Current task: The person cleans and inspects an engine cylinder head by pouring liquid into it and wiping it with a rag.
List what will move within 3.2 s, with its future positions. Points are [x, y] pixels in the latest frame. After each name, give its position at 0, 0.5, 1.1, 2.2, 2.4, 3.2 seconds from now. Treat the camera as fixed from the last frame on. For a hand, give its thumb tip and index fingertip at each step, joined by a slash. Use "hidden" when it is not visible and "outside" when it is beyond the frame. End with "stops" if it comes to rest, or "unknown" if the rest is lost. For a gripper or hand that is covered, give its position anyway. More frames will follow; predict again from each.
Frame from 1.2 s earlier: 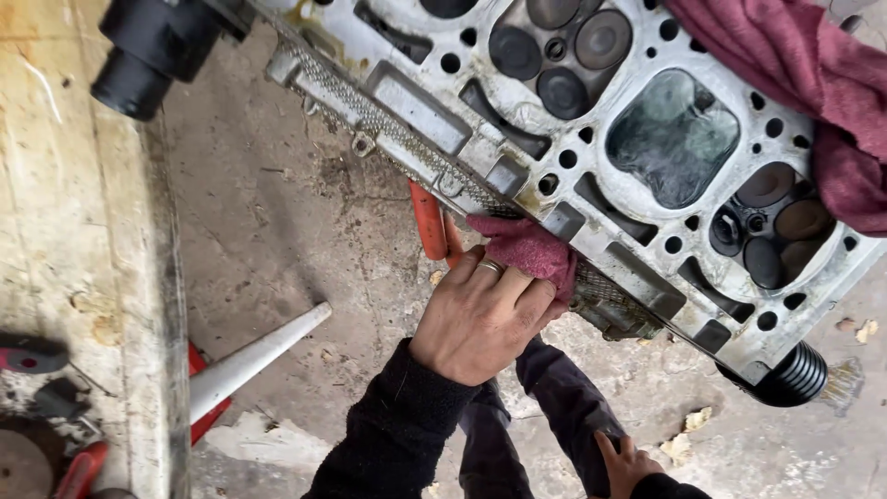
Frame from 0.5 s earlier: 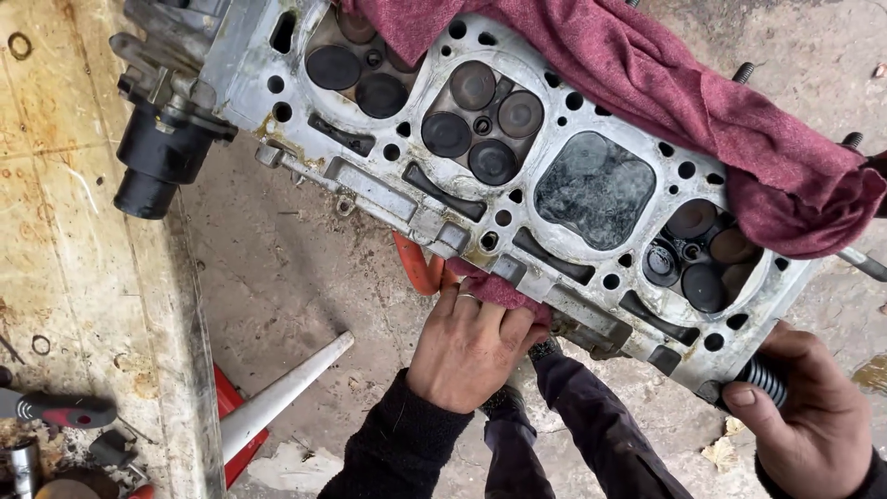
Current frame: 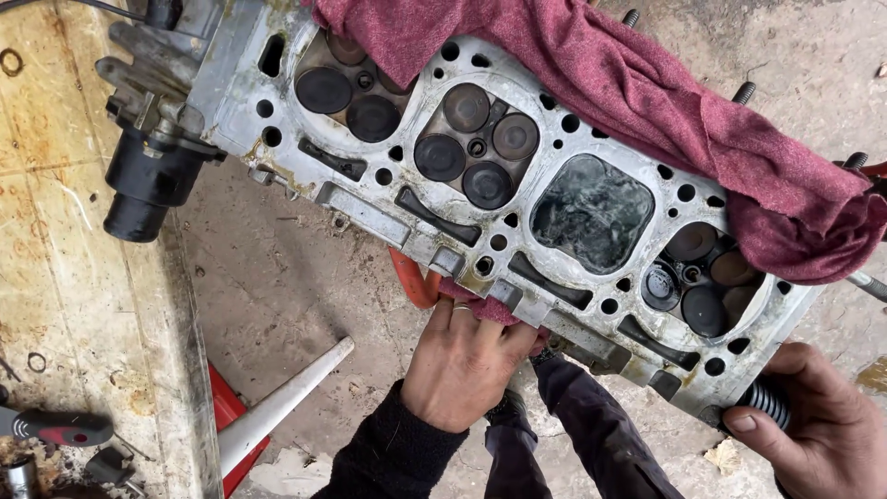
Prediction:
small maroon rag: [486, 308] [483, 312] [492, 311] [510, 314] stops
left hand: [530, 339]/[526, 311] [538, 345]/[538, 305] [532, 342]/[541, 313] [534, 365]/[521, 341] [527, 358]/[522, 342] [523, 347]/[546, 329]

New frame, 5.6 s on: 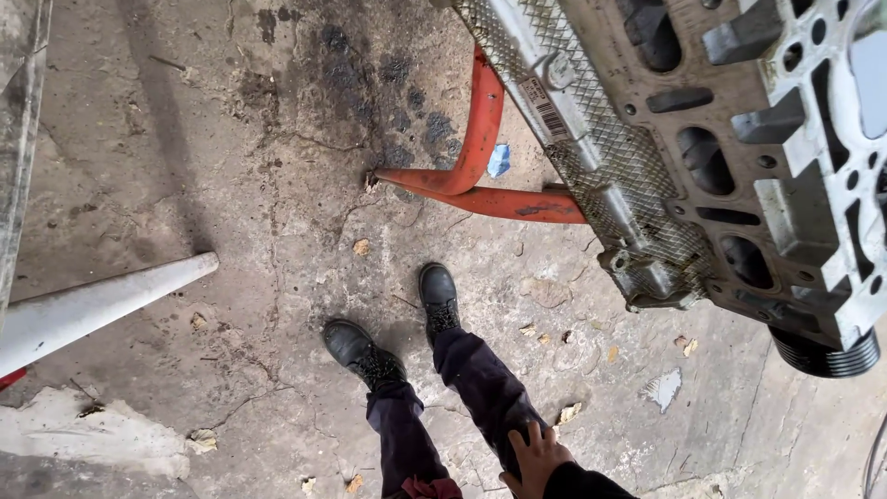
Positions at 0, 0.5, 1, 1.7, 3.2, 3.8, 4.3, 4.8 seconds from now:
small maroon rag: hidden hidden [448, 491] [503, 474] [509, 459] [505, 461] stops
right hand: [504, 481]/[514, 432] [507, 478]/[517, 432] [491, 498]/[486, 448] [499, 477]/[498, 453] [508, 469]/[505, 436] [510, 477]/[501, 434] stops

